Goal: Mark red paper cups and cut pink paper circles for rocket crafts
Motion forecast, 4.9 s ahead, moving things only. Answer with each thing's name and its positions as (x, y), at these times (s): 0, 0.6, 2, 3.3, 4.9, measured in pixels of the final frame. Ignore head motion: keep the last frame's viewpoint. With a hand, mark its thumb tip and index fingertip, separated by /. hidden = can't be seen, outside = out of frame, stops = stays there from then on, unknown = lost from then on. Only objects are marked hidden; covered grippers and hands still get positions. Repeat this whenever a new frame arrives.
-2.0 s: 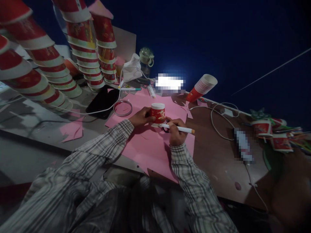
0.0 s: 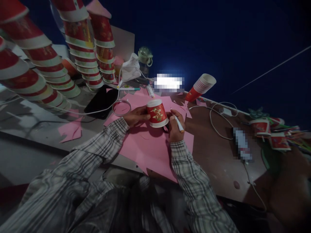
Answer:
red paper cup with gold pattern: (157, 113) (157, 109) (155, 107) (159, 113) (158, 111)
white marker with orange end: (178, 123) (173, 123) (181, 121) (181, 122) (173, 130)
right hand: (171, 116)/(171, 111) (163, 118)/(170, 110) (181, 119)/(179, 110) (176, 119)/(176, 110) (169, 124)/(165, 119)

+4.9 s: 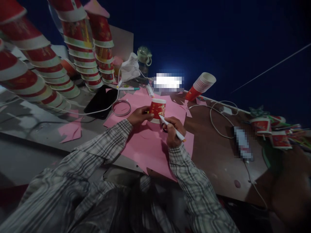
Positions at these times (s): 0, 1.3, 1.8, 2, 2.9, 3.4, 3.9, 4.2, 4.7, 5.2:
white marker with orange end: (173, 129) (177, 128) (178, 125) (177, 129) (179, 125) (177, 128) (173, 127) (172, 128) (175, 128) (175, 127)
right hand: (169, 123)/(165, 118) (173, 122)/(168, 119) (174, 120)/(170, 118) (174, 120)/(168, 120) (178, 117)/(171, 119) (173, 119)/(168, 120) (168, 120)/(163, 121) (167, 121)/(163, 121) (169, 120)/(165, 121) (170, 119)/(166, 121)

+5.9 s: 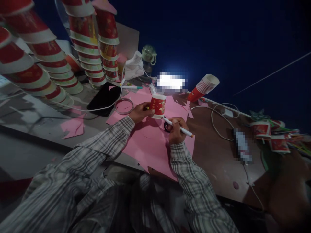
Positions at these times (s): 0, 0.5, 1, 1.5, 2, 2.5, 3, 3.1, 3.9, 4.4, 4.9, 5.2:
red paper cup with gold pattern: (158, 106) (158, 107) (158, 107) (159, 107) (159, 108) (162, 112) (162, 112) (162, 112) (161, 111) stops
white marker with orange end: (179, 127) (178, 125) (178, 127) (180, 126) (182, 120) (178, 122) (176, 121) (176, 121) (179, 123) (179, 125) (174, 127) (175, 126)
left hand: (156, 111)/(155, 105) (156, 111)/(156, 105) (155, 111)/(156, 105) (156, 112)/(157, 106) (156, 112)/(158, 108) (157, 113)/(159, 107) (158, 116)/(159, 106) stops
right hand: (174, 119)/(169, 121) (176, 119)/(171, 117) (175, 119)/(168, 121) (178, 118)/(172, 118) (181, 117)/(178, 110) (168, 117)/(174, 109) (165, 118)/(173, 110) (165, 118)/(173, 109) (169, 118)/(176, 110) (179, 123)/(173, 113) (173, 124)/(166, 116) (175, 123)/(167, 116)

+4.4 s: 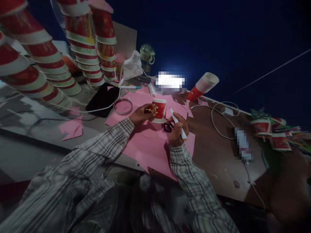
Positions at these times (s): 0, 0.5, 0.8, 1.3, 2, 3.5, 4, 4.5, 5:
right hand: (178, 123)/(173, 113) (172, 124)/(165, 116) (174, 123)/(167, 116) (176, 122)/(167, 116) (177, 123)/(166, 119) (179, 122)/(169, 117) (179, 121)/(170, 117) (178, 122)/(169, 116) (176, 122)/(168, 117)

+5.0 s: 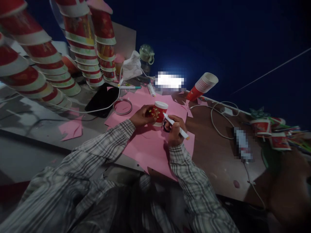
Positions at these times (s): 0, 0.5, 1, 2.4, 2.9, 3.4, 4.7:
red paper cup with gold pattern: (160, 113) (159, 112) (159, 112) (161, 112) (160, 113) (156, 108) (152, 107)
white marker with orange end: (176, 126) (182, 121) (177, 121) (174, 121) (173, 121) (176, 121) (178, 121)
small yellow marker cap: hidden hidden hidden (149, 110) (149, 110) hidden (136, 96)
left hand: (157, 120)/(155, 107) (156, 119)/(155, 106) (157, 119)/(155, 105) (157, 113)/(156, 106) (156, 112)/(157, 107) (154, 113)/(151, 101) (140, 96)/(139, 88)
right hand: (175, 122)/(168, 117) (180, 118)/(181, 107) (171, 117)/(177, 108) (165, 118)/(172, 108) (166, 117)/(171, 109) (169, 118)/(175, 108) (172, 118)/(178, 108)

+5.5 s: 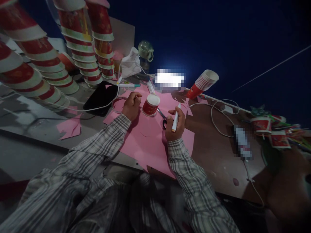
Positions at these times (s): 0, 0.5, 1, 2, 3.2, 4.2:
left hand: (139, 98)/(141, 99) (149, 114)/(146, 99) (158, 117)/(153, 107) (156, 103)/(157, 108) (153, 100)/(150, 108) (152, 99)/(151, 108)
right hand: (170, 117)/(175, 107) (169, 117)/(174, 107) (168, 117)/(174, 106) (170, 118)/(179, 107) (188, 113)/(173, 118) (183, 113)/(172, 118)

